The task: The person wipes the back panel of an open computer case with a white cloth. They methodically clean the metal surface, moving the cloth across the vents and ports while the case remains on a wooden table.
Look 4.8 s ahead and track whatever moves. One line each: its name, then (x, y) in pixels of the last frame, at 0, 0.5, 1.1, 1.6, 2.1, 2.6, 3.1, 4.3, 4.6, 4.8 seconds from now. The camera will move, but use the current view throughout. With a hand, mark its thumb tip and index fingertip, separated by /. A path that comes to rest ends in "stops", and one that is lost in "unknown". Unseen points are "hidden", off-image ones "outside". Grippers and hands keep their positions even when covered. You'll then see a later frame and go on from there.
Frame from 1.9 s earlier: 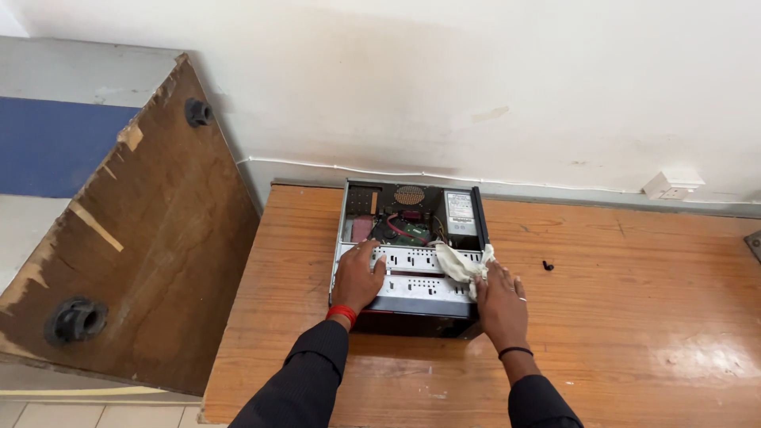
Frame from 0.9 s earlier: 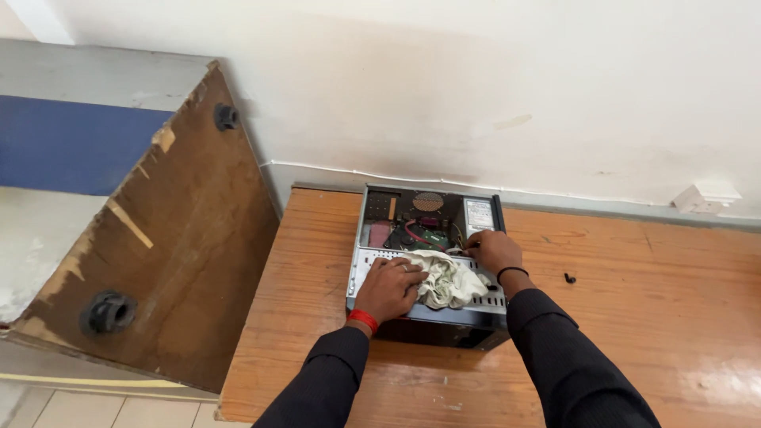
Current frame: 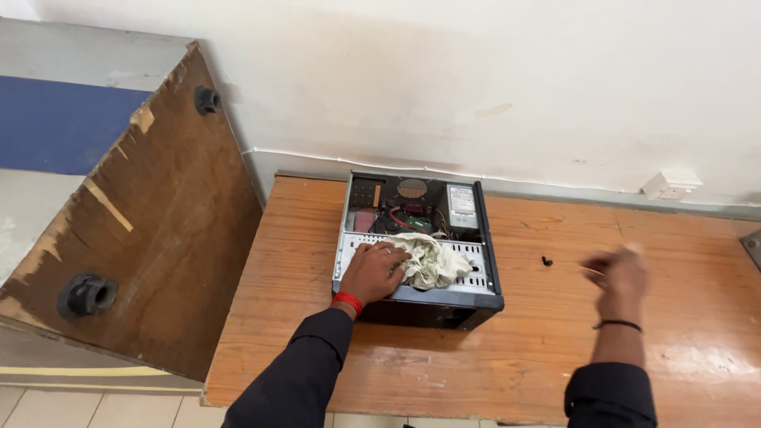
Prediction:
white cloth: (430, 262) (437, 260) (466, 248) (391, 244) (467, 247) (412, 252) (417, 247) (381, 237) (430, 263) (443, 263)
left hand: (402, 269)/(407, 258) (411, 263)/(405, 234) (378, 240)/(374, 223) (380, 240)/(379, 223) (404, 254)/(400, 234) (388, 243)/(379, 223) (408, 261)/(398, 228) (367, 258)/(374, 235) (416, 285)/(427, 261) (427, 286)/(438, 265)
right hand: (634, 244)/(610, 250) (603, 333)/(606, 326) (443, 270)/(439, 254) (387, 270)/(389, 236) (463, 271)/(463, 252) (411, 271)/(409, 266) (420, 248)/(431, 231) (441, 322)/(454, 265) (447, 325)/(452, 268) (448, 320)/(454, 270)

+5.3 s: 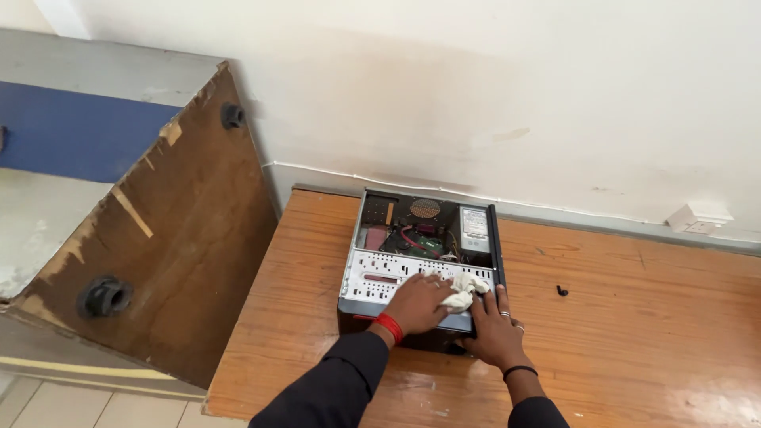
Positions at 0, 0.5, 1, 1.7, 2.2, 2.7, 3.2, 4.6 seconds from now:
white cloth: (464, 291) (394, 254) (404, 260) (442, 290) (413, 273) (454, 265) (475, 278) (478, 281)
left hand: (447, 310)/(454, 291) (397, 273)/(380, 257) (394, 275)/(395, 254) (411, 273)/(399, 253) (380, 271)/(383, 257) (390, 275)/(390, 261) (397, 276)/(390, 264) (400, 288)/(392, 268)
right hand: (462, 344)/(473, 295) (466, 345)/(470, 291) (468, 345)/(470, 291) (471, 326)/(484, 280) (396, 299)/(392, 272) (432, 281)/(439, 261) (462, 298)/(458, 290) (478, 299)/(478, 278)

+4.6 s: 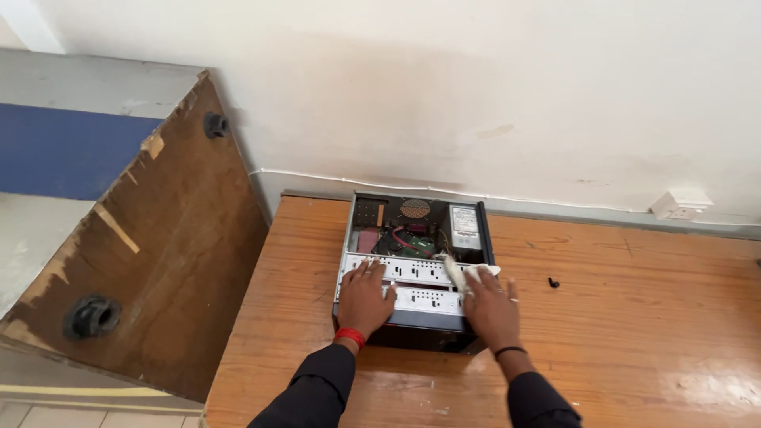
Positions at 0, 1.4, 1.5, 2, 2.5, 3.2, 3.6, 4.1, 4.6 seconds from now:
white cloth: (467, 275) (427, 280) (445, 274) (409, 282) (407, 280) (434, 285) (399, 281) (419, 284) (425, 284)
left hand: (391, 286)/(382, 266) (398, 284)/(396, 283) (398, 283)/(395, 283) (395, 287)/(392, 277) (396, 288)/(392, 278) (395, 290)/(395, 273) (393, 290)/(391, 270) (392, 289)/(393, 275) (391, 287)/(392, 277)
right hand: (468, 292)/(467, 271) (428, 289)/(433, 266) (440, 288)/(444, 272) (406, 284)/(413, 277) (416, 285)/(415, 276) (434, 293)/(429, 284) (405, 289)/(403, 280) (415, 289)/(415, 282) (422, 290)/(422, 281)

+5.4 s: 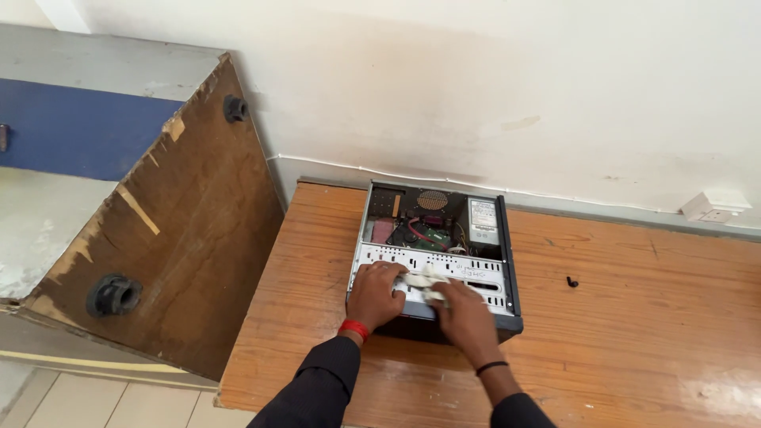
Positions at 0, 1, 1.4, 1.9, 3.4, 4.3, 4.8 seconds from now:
white cloth: (424, 282) (430, 279) (476, 274) (422, 277) hidden (411, 280) (462, 270)
left hand: (397, 291)/(403, 273) (406, 288)/(399, 268) (411, 296)/(398, 264) (408, 286)/(400, 260) (402, 295)/(402, 263) (406, 286)/(401, 255) (401, 282)/(397, 251)
right hand: (432, 300)/(433, 287) (441, 302)/(431, 283) (462, 299)/(465, 275) (424, 300)/(419, 285) (411, 289)/(406, 275) (415, 289)/(412, 280) (469, 288)/(465, 267)

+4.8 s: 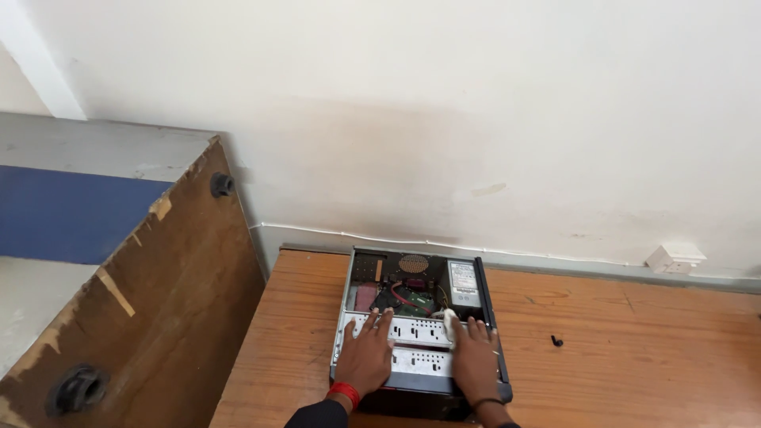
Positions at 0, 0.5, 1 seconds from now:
white cloth: (452, 325) (424, 333) (423, 311)
right hand: (460, 343)/(455, 321) (416, 352)/(406, 336) (420, 332)/(424, 315)

